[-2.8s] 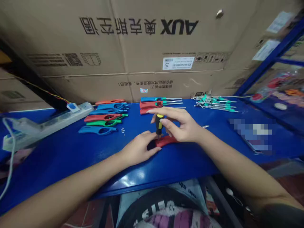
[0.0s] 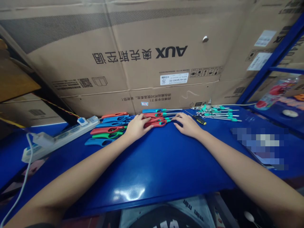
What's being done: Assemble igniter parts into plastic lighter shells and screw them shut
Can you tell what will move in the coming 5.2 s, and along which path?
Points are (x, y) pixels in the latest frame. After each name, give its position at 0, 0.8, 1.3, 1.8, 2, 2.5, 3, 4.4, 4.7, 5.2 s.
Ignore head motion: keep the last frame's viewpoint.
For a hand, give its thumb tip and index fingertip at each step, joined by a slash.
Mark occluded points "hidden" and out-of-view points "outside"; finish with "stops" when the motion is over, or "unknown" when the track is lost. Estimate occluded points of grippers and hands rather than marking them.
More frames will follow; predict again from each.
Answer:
left hand: (152, 125)/(151, 119) (153, 126)/(154, 124) (152, 128)/(156, 125) (149, 130)/(154, 125) (148, 129)/(153, 124) (149, 128)/(153, 121) (149, 127)/(156, 120) (150, 126)/(152, 115) (152, 125)/(152, 116) (152, 125)/(153, 116)
right hand: (175, 123)/(172, 121) (174, 125)/(169, 121) (174, 126)/(169, 118) (174, 126)/(167, 118) (174, 126)/(168, 116) (172, 124)/(168, 114) (172, 124)/(168, 113) (166, 118)/(165, 118) (163, 119)/(160, 112) (157, 115)/(156, 111)

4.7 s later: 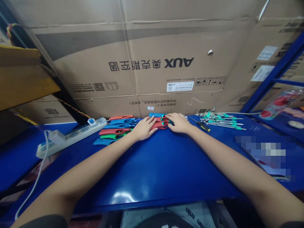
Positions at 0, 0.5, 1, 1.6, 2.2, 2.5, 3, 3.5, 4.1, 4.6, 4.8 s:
red lighter shell half: (113, 132) (113, 132) (113, 132) (113, 132) (113, 132) (113, 132) (113, 132) (122, 133) (160, 146) (165, 147) (162, 145)
left hand: (157, 129)/(157, 120) (157, 129)/(159, 120) (157, 126)/(158, 119) (150, 128)/(149, 124) (150, 127)/(150, 122) (149, 127)/(148, 123) (138, 119)/(138, 116) (125, 136)/(119, 138) (168, 155)/(165, 154) (157, 152)/(159, 141) (156, 151)/(158, 141)
right hand: (168, 124)/(165, 116) (162, 119)/(161, 115) (164, 121)/(161, 116) (169, 130)/(166, 124) (169, 128)/(165, 126) (168, 128)/(163, 125) (171, 125)/(167, 121) (171, 138)/(166, 133) (170, 151)/(167, 148) (174, 152)/(176, 149) (173, 148)/(175, 147)

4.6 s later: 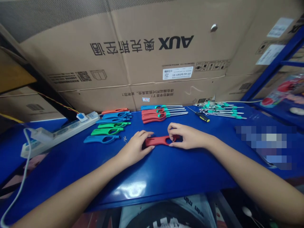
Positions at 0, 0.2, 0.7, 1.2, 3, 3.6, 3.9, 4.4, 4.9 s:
red lighter shell half: (161, 141) (158, 138) (160, 136) (164, 154) (164, 146) (164, 147) (163, 146) (159, 145) (157, 144)
red lighter shell half: (161, 143) (158, 141) (159, 141) (160, 138) (156, 133) stops
metal igniter tube with wires and teal tip: hidden hidden hidden hidden hidden hidden (222, 106) (206, 98) (169, 128)
left hand: (153, 146)/(155, 134) (152, 145)/(154, 134) (153, 144)/(154, 131) (152, 141)/(156, 138) (157, 153)/(160, 145) (155, 151)/(158, 146) (154, 151)/(157, 146) (148, 149)/(149, 146) (153, 142)/(152, 129)
right hand: (171, 145)/(173, 142) (170, 141)/(172, 140) (172, 128)/(171, 130) (171, 146)/(177, 144) unknown

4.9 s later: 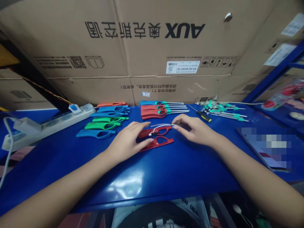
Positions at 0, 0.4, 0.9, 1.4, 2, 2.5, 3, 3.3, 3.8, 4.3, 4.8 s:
red lighter shell half: (157, 142) (158, 141) (156, 143) (156, 142) (157, 142) (157, 143) (157, 142) (157, 142) (158, 145) (159, 147) (163, 146)
metal igniter tube with wires and teal tip: (170, 126) (168, 135) (171, 140) (172, 139) (171, 139) (172, 141) (170, 141) (171, 141) (170, 146) stops
left hand: (153, 140)/(151, 126) (154, 141)/(151, 142) (153, 141)/(154, 141) (152, 142)/(155, 139) (152, 141)/(155, 141) (152, 142)/(155, 142) (151, 143)/(153, 144) (152, 148)/(153, 144) (153, 149)/(157, 139) (156, 150)/(160, 141) (156, 152)/(165, 141)
right hand: (174, 128)/(172, 125) (173, 136)/(169, 136) (174, 141)/(173, 141) (175, 141)/(173, 140) (174, 139)/(173, 139) (174, 143)/(176, 142) (171, 141)/(175, 142) (171, 141)/(175, 141) (168, 142)/(166, 141) (165, 142)/(166, 145) (165, 141)/(166, 144)

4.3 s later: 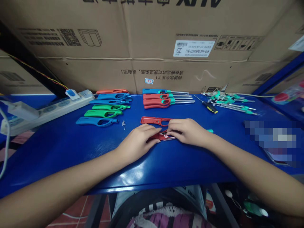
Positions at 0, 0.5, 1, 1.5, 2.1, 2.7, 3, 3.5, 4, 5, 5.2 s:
metal igniter tube with wires and teal tip: (175, 138) (176, 138) (179, 134) (176, 132) (174, 132) (173, 133) (175, 133) (175, 131) (174, 131) (176, 131) (177, 131)
left hand: (159, 140)/(163, 131) (159, 142)/(169, 131) (154, 139)/(162, 129) (155, 137)/(163, 132) (153, 139)/(165, 135) (154, 138)/(161, 132) (153, 138)/(157, 133) (154, 139)/(158, 134) (156, 140)/(159, 135) (159, 139)/(164, 135) (160, 139)/(165, 136)
right hand: (168, 133)/(169, 136) (168, 131)/(169, 134) (179, 135)/(181, 135) (175, 136)/(172, 134) (174, 132)/(172, 130) (175, 133)/(171, 133) (176, 136)/(172, 135) (167, 133)/(170, 134) stops

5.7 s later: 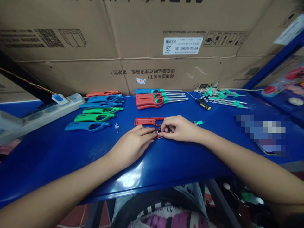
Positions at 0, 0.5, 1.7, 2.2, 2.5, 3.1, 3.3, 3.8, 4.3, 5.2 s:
red lighter shell half: (158, 135) (157, 133) (158, 134) (156, 135) (154, 136) (149, 137) (149, 138) (149, 139) (153, 139) (156, 135)
metal igniter tube with wires and teal tip: (171, 130) (180, 132) stops
small teal plastic trigger: hidden hidden (193, 96) (162, 131) (160, 132) (157, 134) stops
left hand: (153, 140)/(159, 137) (149, 138)/(155, 135) (148, 140)/(159, 132) (151, 139)/(156, 132) (151, 140)/(155, 135) (151, 141)/(154, 135) (150, 141)/(154, 136) (151, 141)/(154, 134) (152, 141)/(160, 132) (146, 143)/(159, 135)
right hand: (161, 134)/(163, 134) (204, 98)/(200, 93) (192, 100)/(194, 101) (168, 132)/(169, 133) (167, 132)/(167, 134) (164, 135)/(164, 137) (165, 135)/(166, 138) (165, 136)/(165, 140) (164, 141)/(163, 140) (191, 101)/(189, 97)

